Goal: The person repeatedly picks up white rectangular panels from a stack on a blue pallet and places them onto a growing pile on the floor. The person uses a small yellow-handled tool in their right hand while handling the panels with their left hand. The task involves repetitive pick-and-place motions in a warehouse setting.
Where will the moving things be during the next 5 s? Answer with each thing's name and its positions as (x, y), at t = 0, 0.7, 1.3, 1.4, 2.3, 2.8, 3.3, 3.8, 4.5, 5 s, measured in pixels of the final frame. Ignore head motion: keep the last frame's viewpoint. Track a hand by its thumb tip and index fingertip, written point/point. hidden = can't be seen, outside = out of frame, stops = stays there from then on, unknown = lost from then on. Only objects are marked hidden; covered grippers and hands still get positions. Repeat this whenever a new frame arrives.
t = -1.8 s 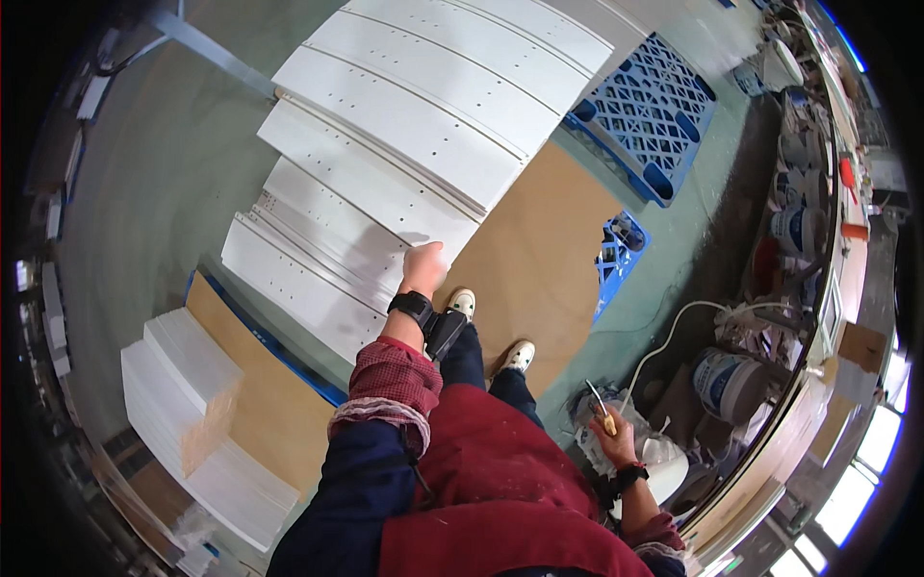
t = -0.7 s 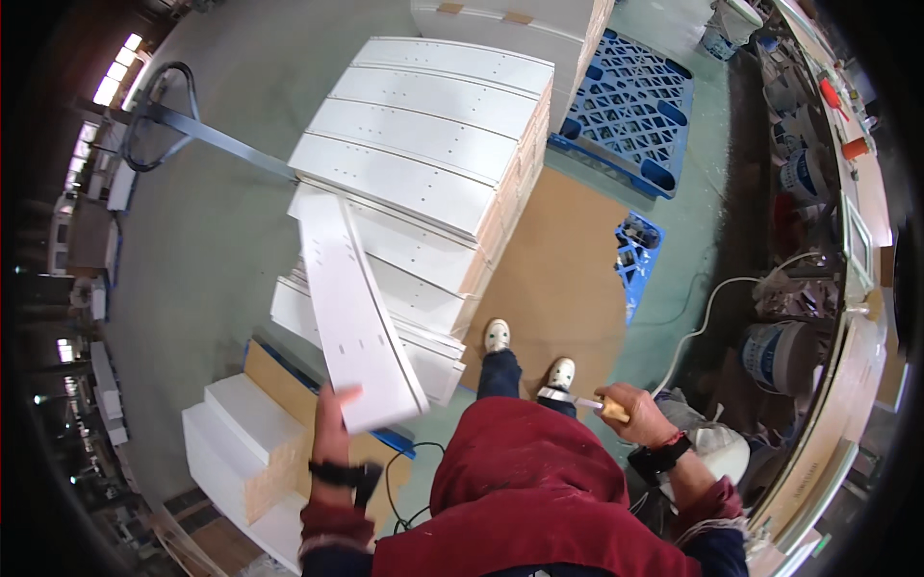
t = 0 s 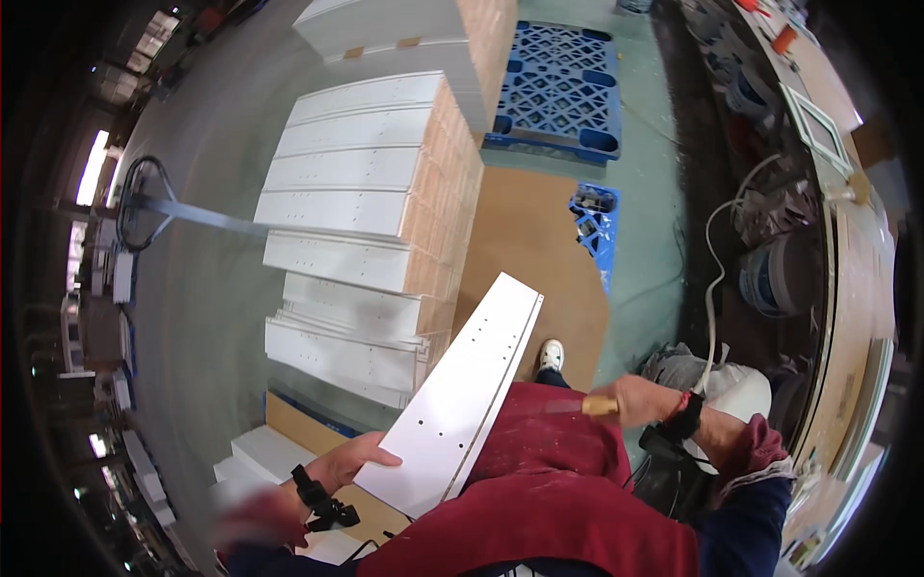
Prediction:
yellow-handled scraper tool: (580, 407) (632, 374) (641, 352) (632, 348) (612, 322) (604, 355) (580, 357) (537, 369) (605, 381) (593, 409)
white drilled panel: (465, 392) (542, 289) (302, 338) (288, 357) (334, 360) (309, 352) stops
white drilled panel: (335, 260) (335, 260) (335, 260) (335, 260) (335, 260) (334, 251) (323, 251) (305, 325) (471, 371) (497, 359)
left hand: (399, 459)/(422, 445) (515, 364)/(532, 344) (358, 428)/(357, 401) (351, 415)/(347, 398) (410, 386)/(408, 390) (422, 286)/(411, 282) (398, 273)/(398, 281) (318, 410)/(323, 389) (408, 464)/(422, 431) (424, 449)/(443, 422)
right hand: (604, 396)/(601, 387) (647, 391)/(648, 381) (638, 372)/(638, 362) (633, 368)/(633, 358) (606, 344)/(608, 340) (598, 372)/(602, 363) (579, 373)/(586, 362) (555, 377)/(546, 355) (612, 389)/(610, 379) (614, 416)/(609, 404)

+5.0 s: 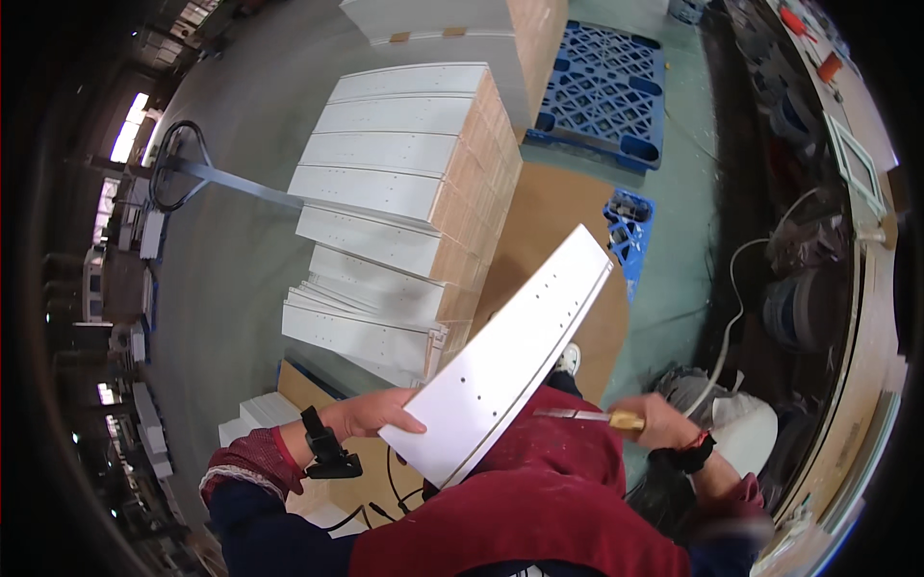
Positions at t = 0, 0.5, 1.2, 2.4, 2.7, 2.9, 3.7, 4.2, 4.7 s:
yellow-handled scraper tool: (599, 417) (629, 382) (651, 324) (624, 334) (620, 350) (605, 353) (525, 354) (626, 205) (638, 395)
white drilled panel: (508, 353) (475, 340) (327, 327) (316, 314) stops
white drilled panel: (367, 241) (367, 241) (367, 241) (367, 241) (367, 241) (334, 221) (286, 254) (380, 308) (563, 260)
left hand: (425, 432)/(449, 408) (420, 432)/(443, 404) (377, 419)/(385, 392) (421, 290)/(427, 290) (447, 261)/(449, 268) (444, 268)/(444, 270) (334, 348)/(341, 333) (359, 455)/(370, 421) (440, 308)/(482, 311)
right hand: (619, 428)/(616, 415) (637, 392)/(633, 374) (644, 348)/(643, 334) (617, 359)/(620, 349) (609, 371)/(613, 360) (595, 371)/(601, 361) (535, 363)/(536, 340) (628, 222)/(632, 218) (621, 402)/(627, 385)

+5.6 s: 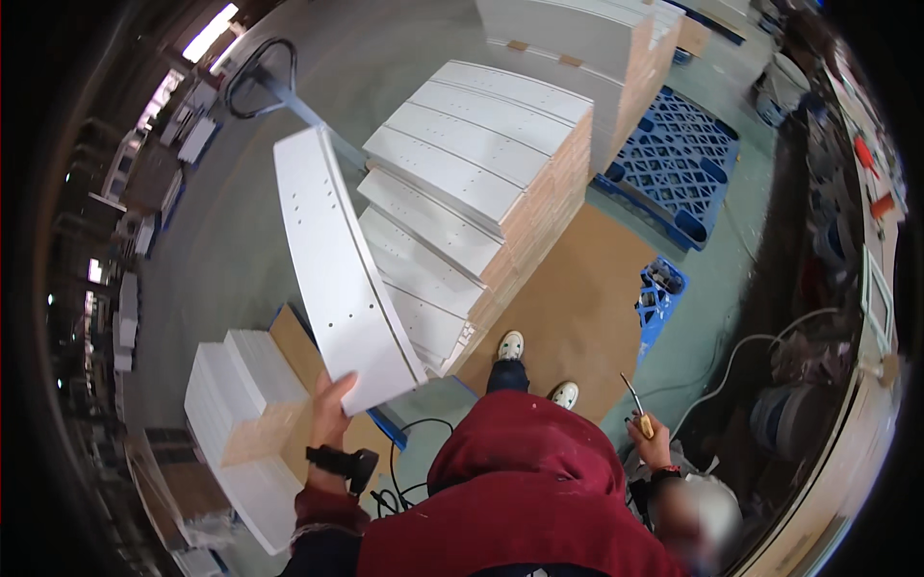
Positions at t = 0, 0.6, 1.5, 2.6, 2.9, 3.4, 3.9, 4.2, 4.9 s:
yellow-handled scraper tool: (640, 411) (673, 391) (630, 415) (622, 373) (578, 385) (694, 362) (702, 436) (722, 401) (610, 371)
white drilled panel: (344, 274) (365, 295) (356, 249) stops
white drilled panel: (429, 221) (429, 221) (424, 202) (398, 211) (419, 243) (582, 340) (668, 318) (667, 337) (393, 290)
left hand: (349, 376)/(350, 351) (427, 365)/(425, 358) (486, 283)/(481, 283) (384, 302)/(377, 282) (353, 402)/(368, 371) (424, 420)/(445, 395) (546, 333)/(567, 348) (528, 342)/(545, 351) (335, 426)/(348, 395)
right hand: (630, 426)/(637, 415) (651, 407)/(654, 400) (612, 416)/(620, 408) (612, 391)/(620, 377) (600, 385)/(597, 365) (690, 371)/(696, 364) (673, 436)/(679, 429) (670, 416)/(679, 408) (603, 389)/(609, 376)

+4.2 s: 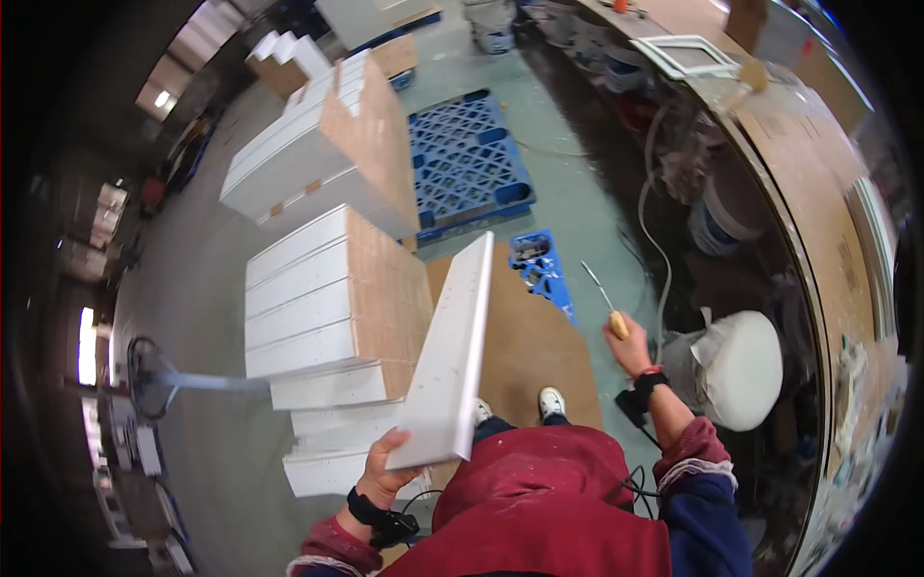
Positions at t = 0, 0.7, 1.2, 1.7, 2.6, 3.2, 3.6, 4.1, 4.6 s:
yellow-handled scraper tool: (609, 306) (515, 376) (489, 363) (490, 306) (487, 335) (487, 335) hidden hidden hidden
white drilled panel: (450, 353) (302, 473) (294, 503) (313, 483) (332, 469) (348, 466) stops
left hand: (399, 432)/(423, 425) (345, 573)/(343, 550) (352, 545)/(348, 531) (396, 511)/(397, 503) (417, 490)/(431, 499) (375, 492)/(387, 495) (368, 493)/(377, 495) (352, 492)/(362, 495) (350, 492)/(361, 495)
right hand: (586, 358)/(588, 345) (530, 389)/(527, 375) (501, 378)/(502, 370) (484, 327)/(487, 323) (428, 465)/(426, 451) (417, 468)/(422, 445) (419, 461)/(425, 443) stops

